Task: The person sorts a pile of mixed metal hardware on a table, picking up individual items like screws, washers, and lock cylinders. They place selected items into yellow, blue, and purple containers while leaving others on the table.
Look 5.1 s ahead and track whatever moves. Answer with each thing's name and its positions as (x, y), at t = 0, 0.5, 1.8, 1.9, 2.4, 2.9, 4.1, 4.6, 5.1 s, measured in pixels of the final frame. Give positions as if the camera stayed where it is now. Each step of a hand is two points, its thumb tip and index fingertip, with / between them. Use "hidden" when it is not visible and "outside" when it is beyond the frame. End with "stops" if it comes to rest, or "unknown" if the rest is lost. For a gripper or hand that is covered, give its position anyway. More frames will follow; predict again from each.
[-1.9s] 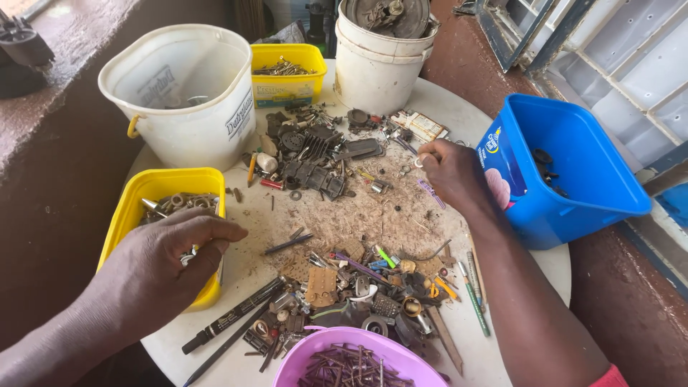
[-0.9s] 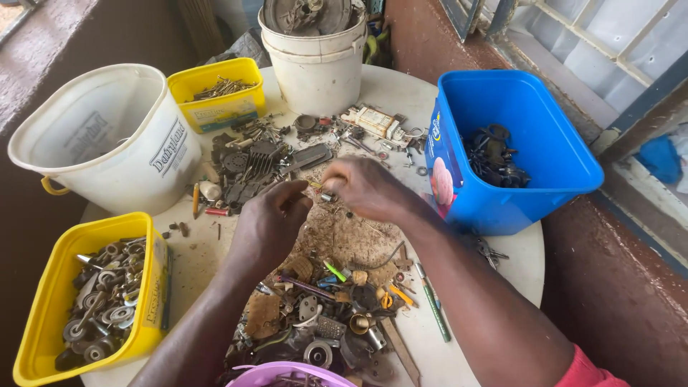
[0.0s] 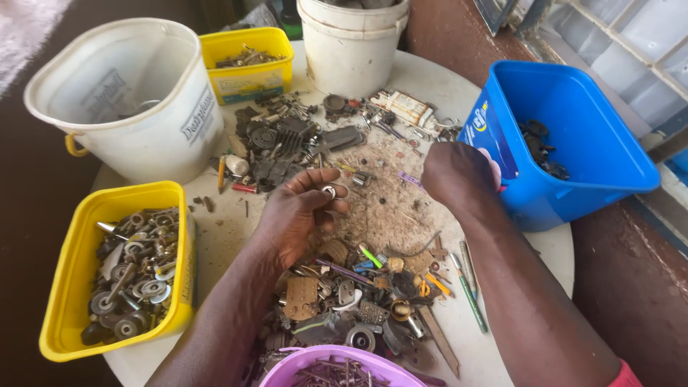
shiny metal washer: (329, 192) (325, 190) (314, 203) (312, 201) hidden hidden (304, 202) hidden hidden
small metal ring: hidden hidden (329, 195) (323, 192) (308, 196) (313, 189) (314, 194) hidden hidden
small silver pin: hidden hidden hidden hidden hidden (365, 146) (321, 186) hidden hidden
left hand: (330, 197)/(337, 177) (323, 190)/(333, 176) (319, 177)/(337, 178) (318, 182)/(332, 178) (311, 178)/(322, 172) (309, 176)/(324, 171) (311, 180)/(327, 175) (250, 162)/(274, 157) (166, 198)/(172, 186)
right hand: (439, 173)/(443, 175) (418, 171)/(407, 169) (345, 162)/(343, 164) (378, 140)/(370, 137) (378, 122)/(383, 129) (374, 151)/(383, 157) (332, 188)/(334, 195) (548, 91)/(581, 73) (413, 122)/(413, 107)

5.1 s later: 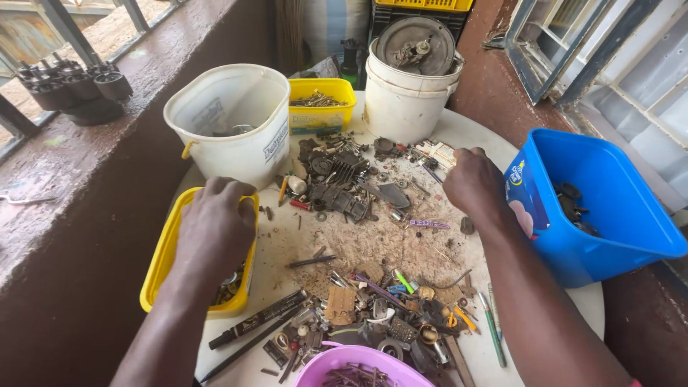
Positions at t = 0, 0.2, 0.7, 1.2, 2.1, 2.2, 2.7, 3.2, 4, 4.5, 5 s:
rusty white rectangular latch: (439, 155) (435, 151) (410, 178) (404, 205) (417, 216) (418, 217) (398, 220) (334, 241) (360, 226) (485, 157) (607, 169)
left hand: (249, 203)/(254, 195) (249, 205)/(255, 198) (249, 205)/(253, 196) (248, 201)/(254, 192) (361, 253)/(363, 253) (363, 255)/(365, 255) (372, 261)/(370, 261) (312, 243)/(329, 243) (313, 236)/(325, 226) (381, 209)/(388, 162) (358, 341)/(359, 317)
right hand: (456, 171)/(457, 158) (449, 164)/(459, 156) (428, 194)/(434, 171) (412, 219)/(421, 193) (419, 229)/(421, 202) (421, 225)/(420, 200) (401, 225)/(399, 201) (325, 249)/(323, 228) (371, 233)/(368, 190) (497, 188)/(507, 145) (627, 169)/(621, 171)

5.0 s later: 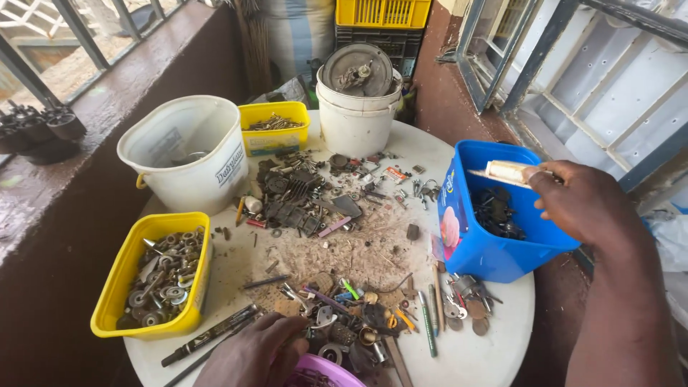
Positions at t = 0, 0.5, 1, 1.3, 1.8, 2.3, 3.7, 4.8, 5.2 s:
rusty white rectangular latch: (513, 173) (499, 190) (486, 207) stops
flat pink strip: (334, 227) (334, 227) (334, 227) (325, 228) (331, 228) (313, 284) stops
small connector with yellow wires: hidden hidden hidden hidden hidden (344, 217) (346, 226) (346, 235) (346, 233)
left hand: (304, 343)/(308, 320) (317, 355)/(316, 355) (279, 327)/(293, 319) (311, 232)/(317, 231) (316, 216)/(324, 214) (325, 238)/(331, 239) (322, 235)/(326, 239) (341, 237)/(349, 236) (342, 239)/(343, 243)
right hand: (529, 172)/(532, 173) (464, 185)/(457, 176) (371, 212)/(363, 206) (350, 235)/(344, 226) (356, 230)/(353, 237) (357, 230)/(352, 233) (364, 236)/(364, 239) (373, 202)/(362, 199) (497, 159)/(490, 146)

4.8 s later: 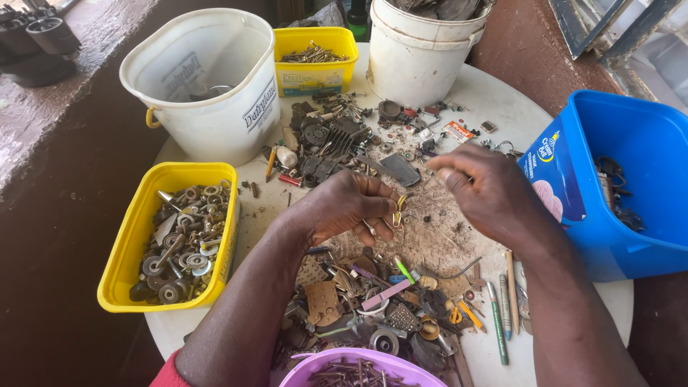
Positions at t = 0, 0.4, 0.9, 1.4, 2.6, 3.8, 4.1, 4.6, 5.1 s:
small connector with yellow wires: (400, 207) (400, 206) (403, 256) (390, 281) hidden hidden hidden hidden hidden
flat dark grey plastic cover: (400, 169) (400, 169) (400, 169) (421, 189) (391, 281) stops
dark moulded plastic housing: (326, 170) (326, 170) (326, 170) (326, 170) (378, 176) (425, 303) stops
small grey square plate: hidden hidden hidden hidden hidden (374, 192) (395, 222) (434, 300) (434, 300)
left hand: (394, 211)/(402, 209) (394, 212)/(395, 217) (396, 240)/(405, 242) (402, 268)/(407, 262) (364, 170)/(374, 162) (365, 200)/(364, 190) (342, 168)/(349, 154) (335, 184)/(346, 188) (344, 185)/(350, 199)
right hand: (444, 170)/(427, 165) (653, 124)/(643, 103) (436, 175)/(420, 168) (426, 183)/(416, 186) (428, 162)/(416, 151) (386, 201)/(381, 173) (414, 221)/(401, 216) (410, 215)/(402, 215) (393, 215)/(386, 210)

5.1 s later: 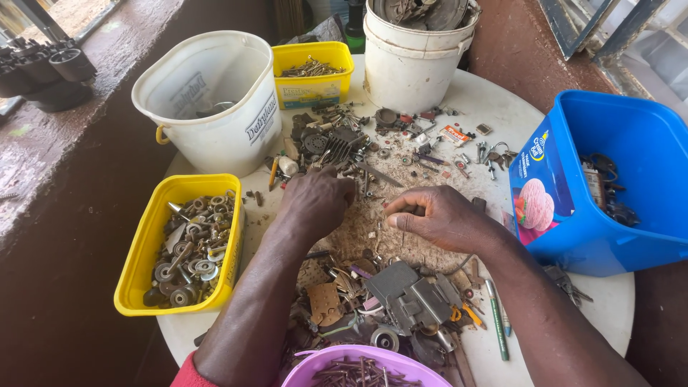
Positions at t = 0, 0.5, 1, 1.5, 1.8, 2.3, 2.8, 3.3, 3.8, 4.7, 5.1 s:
thin rusty nail: (387, 218) (385, 202) (395, 363) hidden hidden hidden hidden hidden hidden hidden hidden
left hand: (344, 191)/(350, 204) (384, 205)/(380, 195) (344, 154)/(345, 170) (355, 199)/(368, 193) (350, 196)/(356, 195) (342, 189)/(346, 190) (333, 187)/(339, 191) (348, 189)/(348, 188) (362, 195)/(363, 193) (350, 169)/(356, 160) (359, 181)/(356, 181)
right hand: (391, 218)/(385, 214) (391, 205)/(390, 195) (400, 352)/(395, 345) (392, 209)/(385, 209) (385, 194)/(375, 189) (383, 205)/(383, 203) (388, 247)/(382, 244) (374, 263)/(365, 261) (394, 197)/(389, 189) (404, 195)/(398, 184) unknown

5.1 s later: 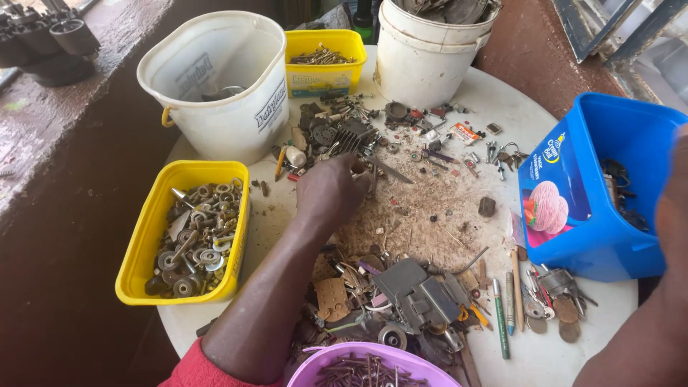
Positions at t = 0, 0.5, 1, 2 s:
narrow flat metal blade: (392, 172) (397, 193) (401, 210) (416, 231)
left hand: (369, 176)/(365, 176) (371, 210)/(364, 208) (377, 237)/(372, 231) (352, 177)/(353, 173)

